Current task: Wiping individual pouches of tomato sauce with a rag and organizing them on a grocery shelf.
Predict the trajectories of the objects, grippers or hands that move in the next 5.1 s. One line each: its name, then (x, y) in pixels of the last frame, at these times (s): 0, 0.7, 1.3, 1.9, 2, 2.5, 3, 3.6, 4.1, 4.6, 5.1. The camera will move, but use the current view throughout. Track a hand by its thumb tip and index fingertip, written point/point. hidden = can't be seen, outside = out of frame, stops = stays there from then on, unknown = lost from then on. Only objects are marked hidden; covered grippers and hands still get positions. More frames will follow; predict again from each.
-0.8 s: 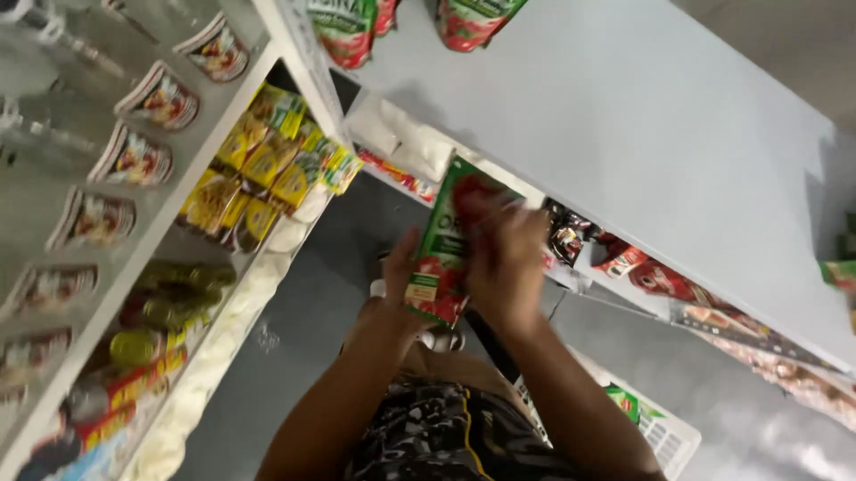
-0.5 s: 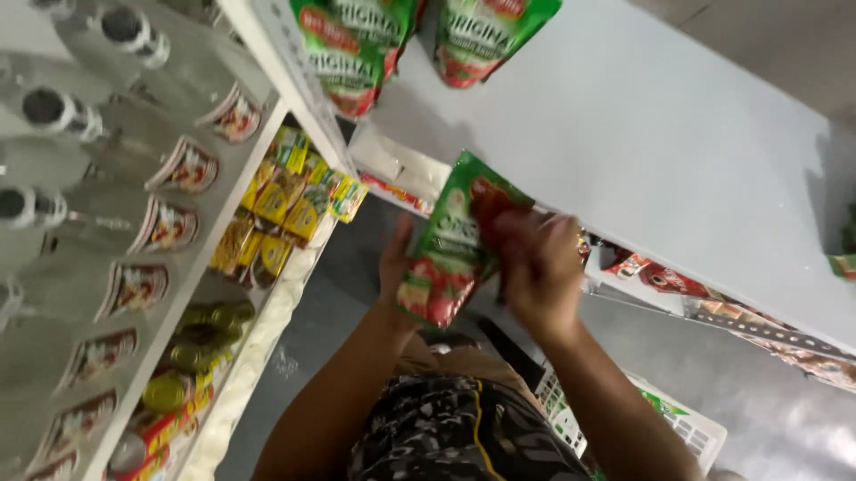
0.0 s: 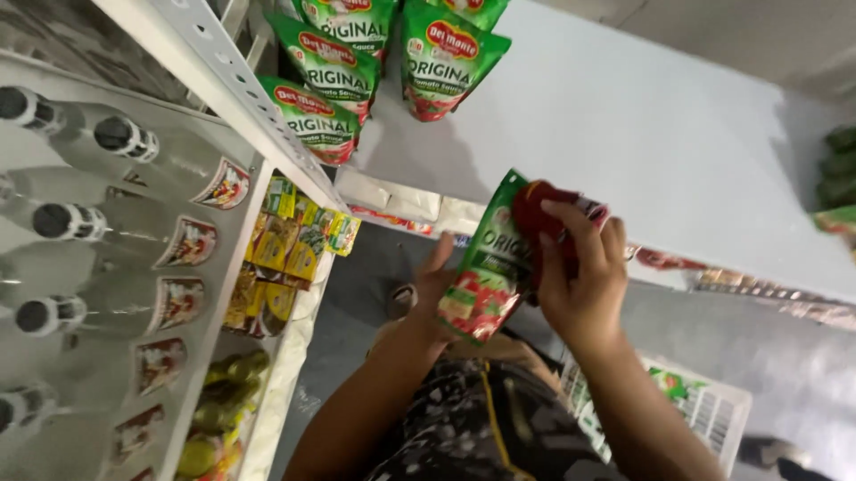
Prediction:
green tomato sauce pouch: (502, 259) (501, 252) (533, 268) (514, 256) (506, 270) (468, 265) (452, 265) (450, 286) (443, 287) (433, 289) (411, 290)
dark red rag: (548, 222) (517, 251) (603, 209) (514, 254) (528, 252) (495, 226) (458, 229) (432, 221) (434, 248) (438, 228) (457, 322)
left hand: (442, 233)/(509, 252) (454, 228)/(506, 245) (511, 247)/(544, 255) (482, 243)/(512, 244) (478, 248)/(506, 256) (410, 242)/(472, 254) (384, 259)/(448, 249) (384, 286)/(410, 266) (406, 300)/(370, 283) (376, 274)/(414, 270) (337, 277)/(421, 254)
right hand: (539, 236)/(535, 208) (527, 270)/(519, 243) (587, 227)/(588, 210) (502, 268)/(507, 244) (509, 259)/(549, 220) (498, 220)/(497, 204) (464, 204)/(463, 190) (433, 209)/(436, 199) (431, 237)/(438, 232) (439, 219)/(450, 205) (448, 341)/(446, 343)

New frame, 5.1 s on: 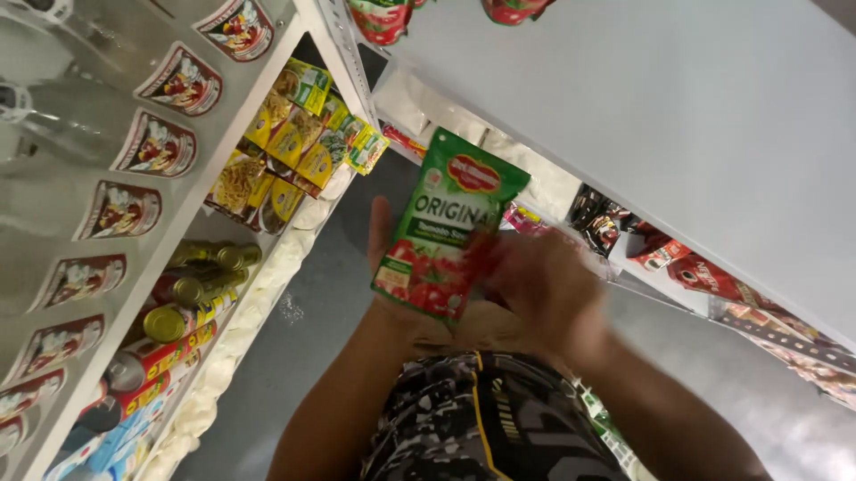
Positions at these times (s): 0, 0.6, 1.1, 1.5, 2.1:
green tomato sauce pouch: (447, 226) (483, 261) (474, 280) (489, 258) (507, 248)
dark red rag: (498, 262) (572, 244) (524, 250) (489, 260) (520, 261)
left hand: (374, 191)/(468, 190) (422, 215)/(502, 216) (412, 224)/(503, 233) (434, 234)/(490, 234) (423, 205)/(510, 237)
right hand: (482, 278)/(479, 280) (579, 223)/(586, 217) (502, 239)/(512, 227) (471, 251)/(479, 239) (505, 261)/(519, 247)

